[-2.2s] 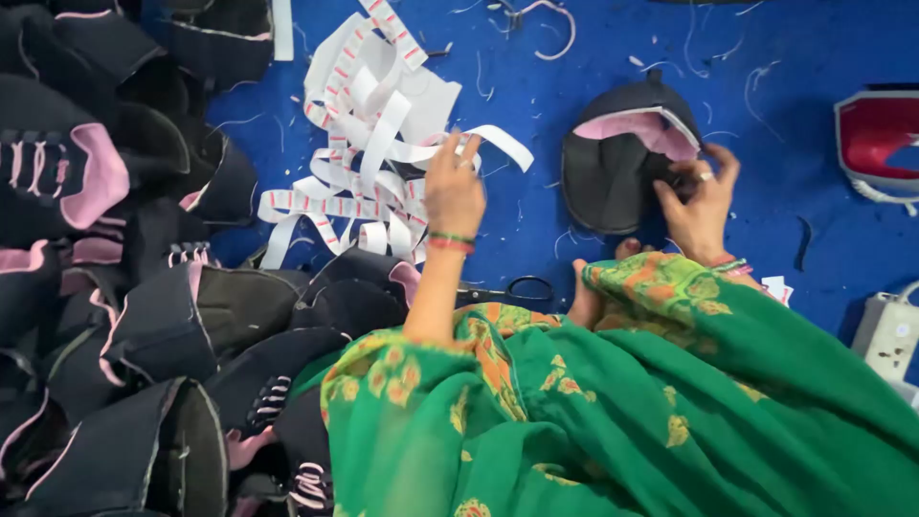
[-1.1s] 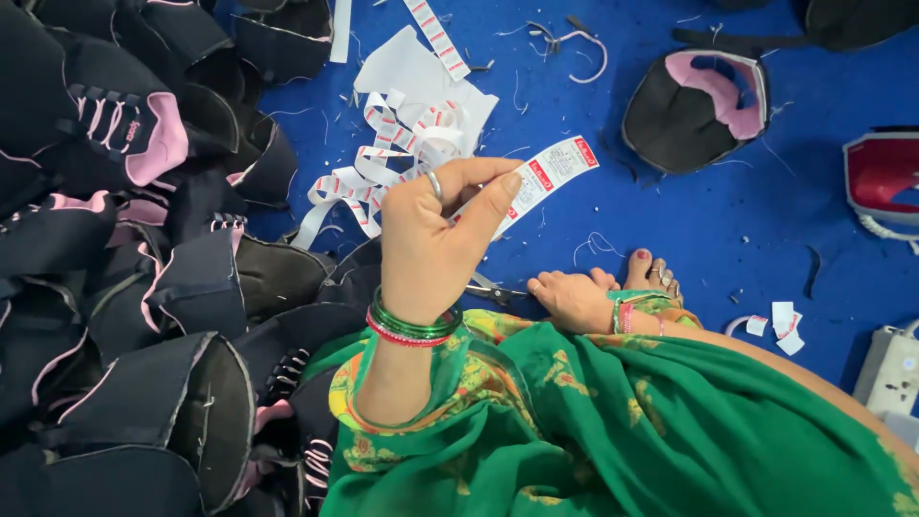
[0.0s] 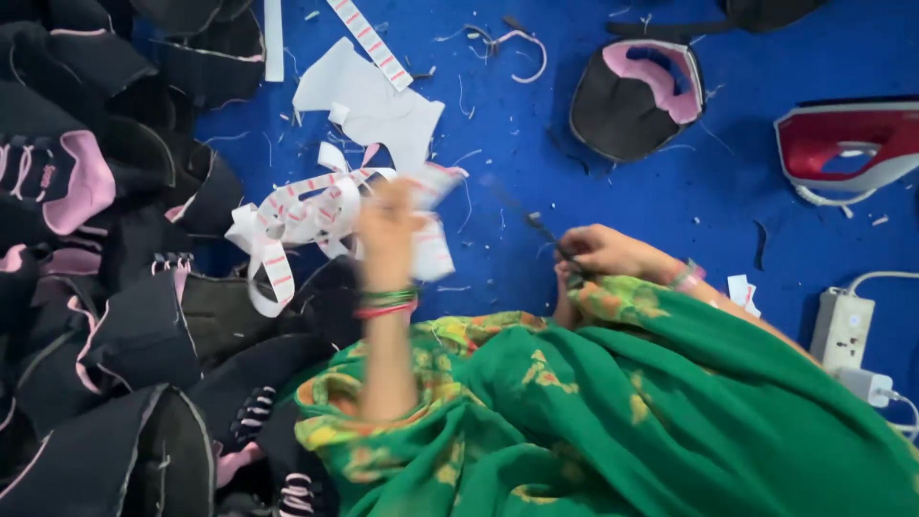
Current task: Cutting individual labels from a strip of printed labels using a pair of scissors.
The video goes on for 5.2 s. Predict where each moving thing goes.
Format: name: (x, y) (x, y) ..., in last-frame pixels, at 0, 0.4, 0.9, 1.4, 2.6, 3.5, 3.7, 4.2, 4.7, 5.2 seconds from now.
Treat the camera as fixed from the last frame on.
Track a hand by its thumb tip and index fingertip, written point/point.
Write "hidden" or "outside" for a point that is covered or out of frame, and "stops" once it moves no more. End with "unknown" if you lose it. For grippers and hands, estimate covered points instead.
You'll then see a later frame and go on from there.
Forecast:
long white label strip with red print: (327, 213) (349, 222) (351, 222) (348, 220) (350, 218) (352, 219) (350, 221) (349, 221) (352, 221) (343, 221)
black-handled scissors: (546, 234) (561, 253) (555, 241) (594, 197) (585, 214) (577, 230) (591, 200) (568, 235) (590, 206) (568, 236)
left hand: (406, 188)/(413, 187) (496, 192)/(500, 191) (513, 202)/(512, 201) (512, 202)/(515, 202) (552, 235)/(555, 235) (528, 198)/(526, 197) (565, 246)/(570, 249) (522, 195)/(525, 190) (564, 242)/(567, 246) (516, 196)/(518, 193)
right hand: (567, 266)/(560, 260) (592, 264)/(583, 283) (565, 283)/(591, 288) (611, 215)/(597, 229) (572, 249)/(573, 252) (580, 267)/(584, 276) (580, 241)/(582, 240) (581, 265)/(575, 280) (579, 244)/(579, 243) (582, 260)/(574, 277)

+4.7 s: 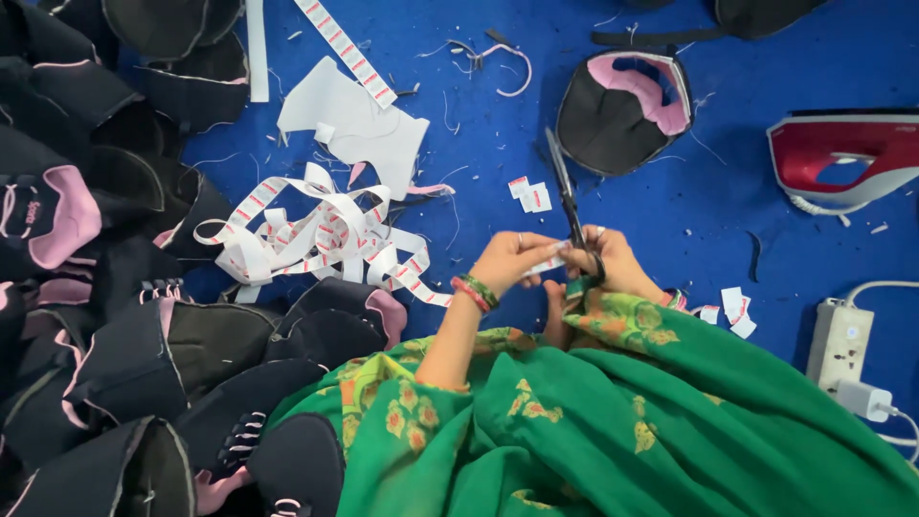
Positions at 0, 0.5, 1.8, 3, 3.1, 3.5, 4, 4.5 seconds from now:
black-handled scissors: (572, 213) (551, 245) (551, 236) (560, 234) (564, 212) (554, 241) (567, 222) (564, 233)
left hand: (547, 250)/(552, 253) (499, 203)/(502, 200) (507, 205)/(511, 207) (519, 218)/(522, 217) (546, 246)/(551, 247) (495, 195)/(496, 192) (530, 221)/(528, 220) (496, 192)/(498, 187)
right hand: (563, 251)/(564, 250) (566, 268)/(559, 285) (561, 276)/(567, 286) (556, 266)/(558, 269) (558, 251)/(559, 251) (566, 258)/(558, 276) (562, 255)/(563, 260) (579, 251)/(567, 269)

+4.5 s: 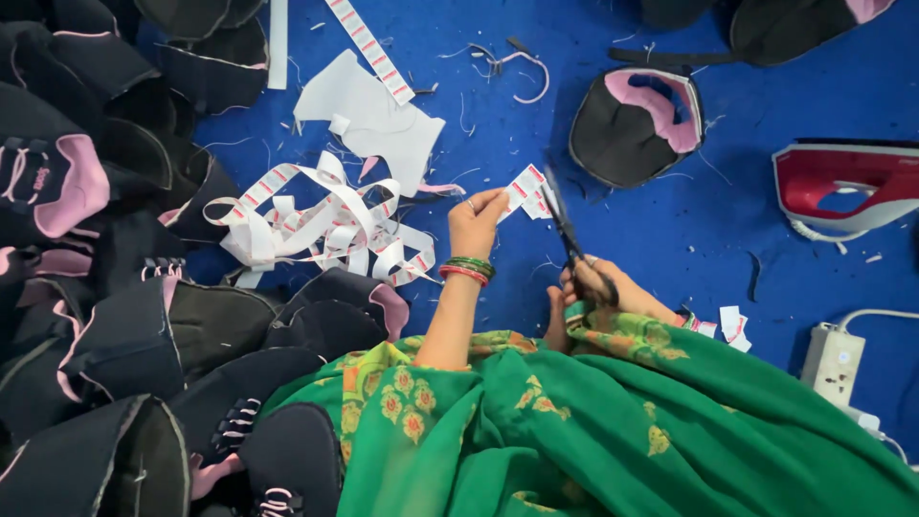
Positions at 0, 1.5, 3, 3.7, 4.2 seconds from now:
black-handled scissors: (570, 241) (557, 241) (606, 200) (588, 203) (560, 243)
left hand: (506, 196)/(507, 192) (515, 199)/(518, 198) (520, 201)/(522, 199) (558, 244)/(562, 249) (514, 192)/(516, 187)
right hand: (584, 260)/(570, 277) (564, 280)/(564, 285) (603, 228)/(591, 241) (573, 246)/(576, 255) (577, 265)/(564, 277)

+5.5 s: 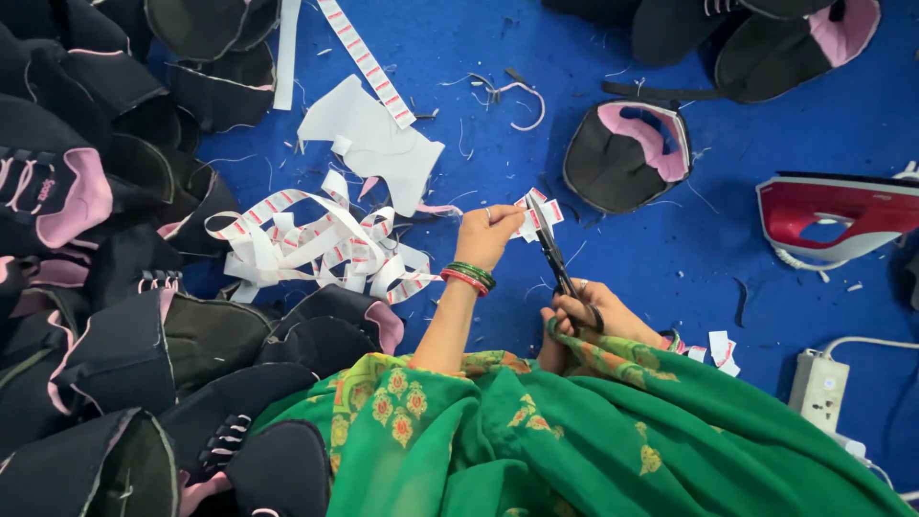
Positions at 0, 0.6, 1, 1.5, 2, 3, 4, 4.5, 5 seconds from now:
black-handled scissors: (557, 263) (597, 222) (552, 262) (598, 212) (555, 257) (559, 269) (552, 263) (574, 232) (559, 267)
left hand: (520, 215)/(523, 209) (522, 232)/(522, 232) (517, 214)/(518, 213) (551, 261)/(553, 265) (520, 216)/(522, 214) (508, 213)/(509, 210) (504, 211)/(507, 208) (539, 258)/(541, 256) (507, 211)/(510, 207)
right hand: (559, 299)/(557, 303) (591, 251)/(582, 263) (557, 298)/(555, 302) (575, 249)/(576, 254) (566, 290)/(559, 298) (570, 282)/(556, 300) (570, 286)/(558, 295) (563, 272)/(562, 277) (575, 286)/(561, 297)

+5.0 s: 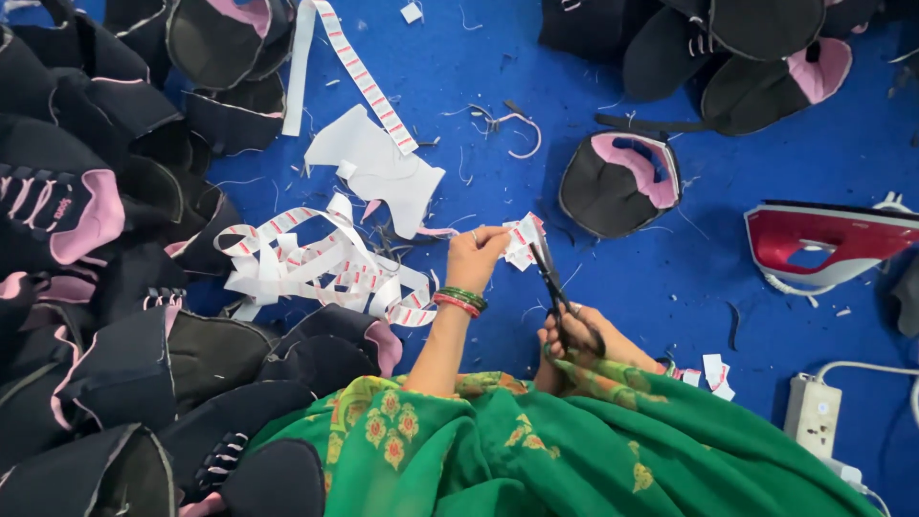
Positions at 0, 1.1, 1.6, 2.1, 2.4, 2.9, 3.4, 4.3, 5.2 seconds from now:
black-handled scissors: (556, 290) (549, 290) (553, 283) (559, 281) (542, 285) (591, 236) (544, 287) (560, 279) (603, 225)
left hand: (505, 235)/(508, 231) (495, 241)/(498, 236) (506, 247)/(506, 244) (495, 235)/(499, 231) (505, 239)/(507, 238) (534, 283)/(540, 283) (506, 232)/(508, 229) (496, 228)/(501, 225) (526, 265)/(531, 264)
right hand: (571, 309)/(557, 320) (562, 312)/(553, 325) (546, 312)/(553, 318) (567, 293)/(554, 312) (545, 322)/(543, 325) (570, 269)/(570, 274) (547, 320)/(544, 323) (568, 300)/(554, 318) (580, 257)/(579, 265)

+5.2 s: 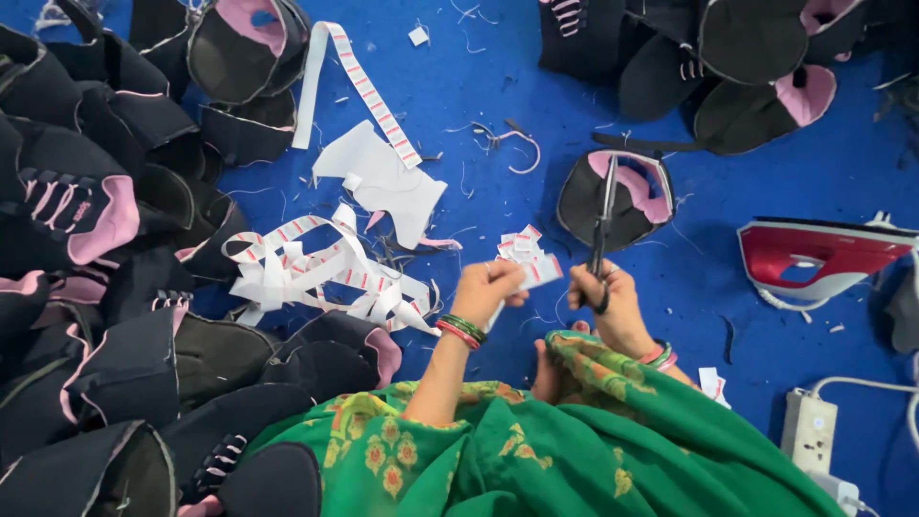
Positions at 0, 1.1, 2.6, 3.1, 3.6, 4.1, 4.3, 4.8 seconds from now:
black-handled scissors: (600, 238) (599, 245) (546, 297) (574, 257) (545, 302) (548, 298) (572, 264) (551, 300)
left hand: (524, 276)/(529, 275) (515, 269)/(518, 267) (510, 245)/(512, 241) (544, 296)/(550, 299) (511, 242)/(515, 239) (518, 251)/(518, 250) (539, 288)/(539, 288) (504, 240)/(508, 237)
right hand: (578, 269)/(576, 277) (583, 277)/(579, 286) (548, 327)/(542, 335) (561, 295)/(561, 301) (554, 327)/(546, 341) (548, 332)/(552, 338) (560, 301)/(560, 307) (560, 318)/(548, 330)

